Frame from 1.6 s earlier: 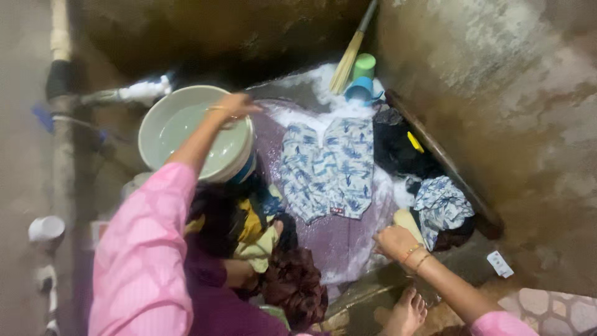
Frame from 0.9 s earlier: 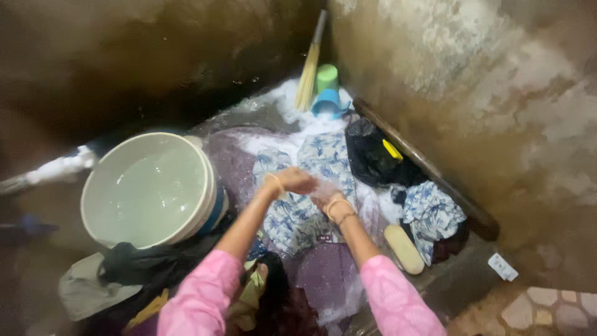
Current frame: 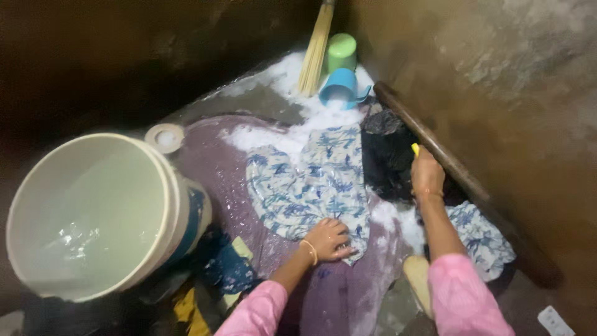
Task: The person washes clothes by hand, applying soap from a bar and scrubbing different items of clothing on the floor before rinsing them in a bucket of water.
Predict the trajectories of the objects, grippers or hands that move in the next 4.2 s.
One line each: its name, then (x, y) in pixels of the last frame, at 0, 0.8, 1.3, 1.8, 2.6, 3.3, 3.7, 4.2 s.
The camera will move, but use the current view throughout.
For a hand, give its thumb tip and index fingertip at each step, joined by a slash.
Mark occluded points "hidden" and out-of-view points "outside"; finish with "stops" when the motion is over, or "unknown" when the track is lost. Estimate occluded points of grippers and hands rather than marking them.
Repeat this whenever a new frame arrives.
blue and white printed shorts: (312, 194) (309, 230) (311, 232) (311, 228) (323, 278) (295, 168) (295, 186) (297, 186)
yellow soap bar: (416, 150) (299, 204) (290, 177) (348, 170) (411, 158) stops
beige oval scrub brush: (419, 283) (419, 283) (419, 283) (419, 283) (419, 283) (419, 283) (418, 281) (315, 208)
left hand: (351, 252)/(346, 241) (336, 316)/(327, 307) (342, 317)/(334, 310) (339, 301)/(342, 278) (313, 248)/(307, 237) (306, 210)/(298, 192) (311, 236)/(304, 215) (331, 261)/(339, 248)
right hand: (419, 150)/(425, 143) (295, 210)/(291, 204) (287, 182)/(286, 178) (346, 176)/(349, 166) (316, 250)/(321, 225) (308, 211)/(310, 191) (383, 252)/(408, 243) (295, 218)/(293, 193)

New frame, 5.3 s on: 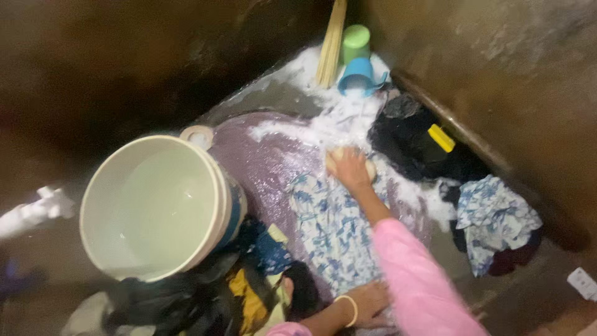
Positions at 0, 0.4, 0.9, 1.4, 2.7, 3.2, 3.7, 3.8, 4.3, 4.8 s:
blue and white printed shorts: (340, 229) (353, 223) (347, 210) (347, 211) (345, 208) (345, 208) (345, 208) (345, 208) (341, 210) (339, 212)
beige oval scrub brush: (351, 164) (322, 174) (313, 160) (439, 249) (436, 250) (367, 194) (416, 216) (411, 223) (370, 187) (371, 166)
left hand: (391, 326)/(392, 296) (405, 323)/(411, 292) (394, 298)/(398, 282) (365, 243)/(362, 249) (150, 166)/(144, 155) (355, 199)/(343, 197) (333, 216)/(308, 198) (358, 257)/(351, 228) (367, 293)/(367, 270) (383, 310)/(374, 274)
right hand: (331, 168)/(331, 152) (297, 187)/(295, 177) (295, 168)/(291, 151) (417, 234)/(437, 222) (411, 235)/(429, 219) (350, 193)/(361, 174) (395, 208)/(413, 190) (386, 215)/(396, 192) (352, 199)/(345, 185) (356, 178)/(343, 162)

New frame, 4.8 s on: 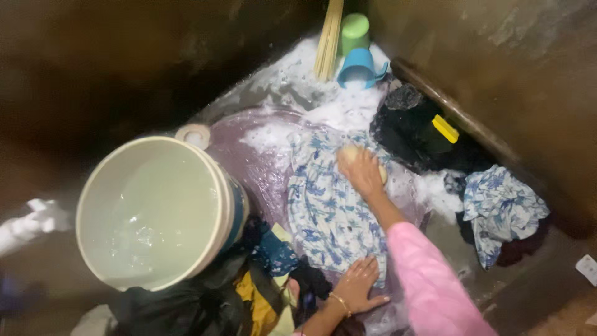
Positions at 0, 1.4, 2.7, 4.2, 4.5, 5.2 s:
blue and white printed shorts: (336, 205) (359, 193) (375, 242) (352, 232) (343, 182) (352, 236)
beige oval scrub brush: (363, 163) (389, 181) (341, 236) (435, 217) stops
left hand: (387, 301)/(376, 267) (369, 202)/(352, 184) (377, 268)/(366, 265) (343, 227)/(339, 222) (342, 194)/(339, 194) (346, 237)/(345, 239)
right hand: (349, 176)/(335, 162) (367, 179)/(373, 160) (335, 210)/(327, 196) (350, 227)/(355, 217) (346, 182)/(349, 180) (352, 235)/(352, 232)

